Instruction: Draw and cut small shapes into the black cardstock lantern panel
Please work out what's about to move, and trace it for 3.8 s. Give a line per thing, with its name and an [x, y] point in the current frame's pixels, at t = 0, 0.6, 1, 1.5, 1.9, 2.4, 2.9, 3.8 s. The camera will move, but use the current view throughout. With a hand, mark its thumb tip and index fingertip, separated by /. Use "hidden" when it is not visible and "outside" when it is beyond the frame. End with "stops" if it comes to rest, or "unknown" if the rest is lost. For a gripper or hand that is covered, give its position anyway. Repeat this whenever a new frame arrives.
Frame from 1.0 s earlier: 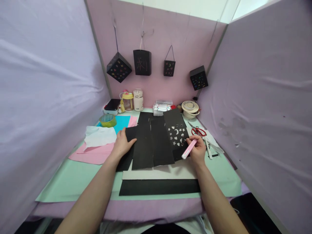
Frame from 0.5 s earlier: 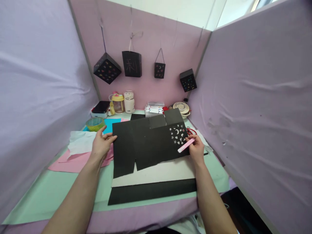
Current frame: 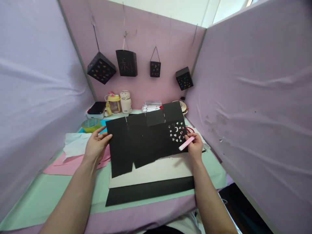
black cardstock lantern panel: [147, 138] [149, 136] [148, 138] [147, 148] [152, 151] [147, 157] [147, 156] [154, 139]
pink craft knife: [187, 144] [188, 145] [189, 144] [196, 144] [199, 141] [198, 150] [197, 149] [201, 143]
left hand: [113, 134]/[106, 126] [122, 141]/[119, 135] [121, 140]/[119, 136] [120, 142]/[116, 141] [121, 141]/[115, 144] [118, 144]/[110, 144] [116, 141]/[109, 143] [122, 135]/[122, 134]
right hand: [185, 136]/[188, 137] [187, 136]/[190, 137] [187, 136]/[190, 137] [191, 136]/[196, 136] [194, 136]/[197, 136] [188, 138]/[193, 140] [188, 138]/[193, 139] [190, 136]/[195, 138]

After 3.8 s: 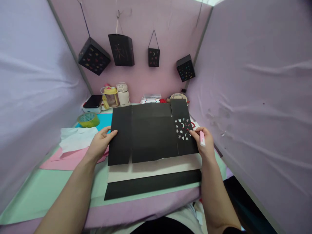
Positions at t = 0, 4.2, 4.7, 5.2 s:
black cardstock lantern panel: [152, 133] hidden hidden [112, 95]
pink craft knife: [202, 138] [146, 163] [199, 119] [192, 115]
small crumpled white tissue: hidden [141, 150] [196, 112] [187, 109]
right hand: [190, 131]/[195, 133] [146, 155]/[146, 156] [203, 115]/[200, 114] [190, 112]/[193, 112]

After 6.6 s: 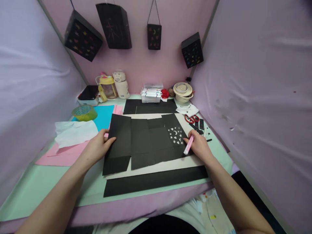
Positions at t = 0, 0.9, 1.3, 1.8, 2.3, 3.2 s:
black cardstock lantern panel: [146, 142] [146, 146] [148, 150] stops
pink craft knife: [189, 145] [170, 131] [170, 132] [168, 131] [172, 127] [170, 129]
left hand: [117, 137]/[112, 133] [163, 171]/[164, 147] [162, 164]/[163, 147] [161, 167]/[163, 148] [158, 159]/[164, 150] [97, 88]/[91, 87]
right hand: [185, 139]/[189, 139] [160, 125]/[159, 124] [161, 124]/[160, 125] [162, 123]/[161, 122] [176, 123]/[174, 115] [173, 125]/[171, 121]

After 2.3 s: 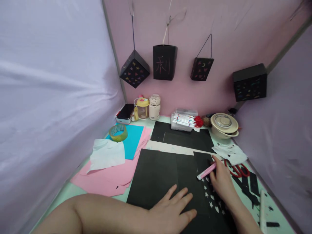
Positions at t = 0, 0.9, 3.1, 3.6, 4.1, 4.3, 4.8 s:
pink craft knife: [207, 172] [203, 173] [198, 172] stops
left hand: [190, 231]/[197, 214] [135, 109]/[130, 106] unknown
right hand: [214, 168]/[212, 156] [209, 169]/[206, 162] [204, 170]/[203, 162] stops

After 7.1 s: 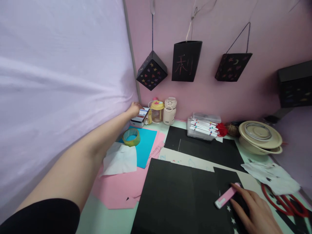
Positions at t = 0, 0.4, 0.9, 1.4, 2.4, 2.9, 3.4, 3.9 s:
pink craft knife: [227, 196] [226, 196] [225, 196] [222, 192] [204, 161] [201, 160] stops
left hand: [145, 110]/[144, 107] [143, 115]/[143, 110] [144, 113]/[144, 108] [193, 170]/[197, 162] [200, 175]/[197, 166] outside outside outside
right hand: [233, 199]/[231, 186] [233, 198]/[232, 185] [232, 198]/[231, 185] [230, 195]/[230, 184] [233, 194]/[231, 185] [302, 215]/[292, 205] outside outside

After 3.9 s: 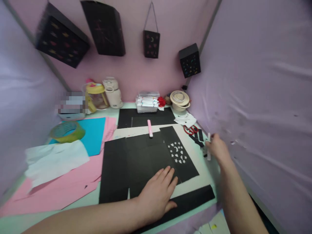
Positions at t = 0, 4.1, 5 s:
white pen: [209, 146] [173, 129] [190, 128]
right hand: [210, 143]/[213, 137] [169, 134]/[171, 137] [183, 125]/[183, 122]

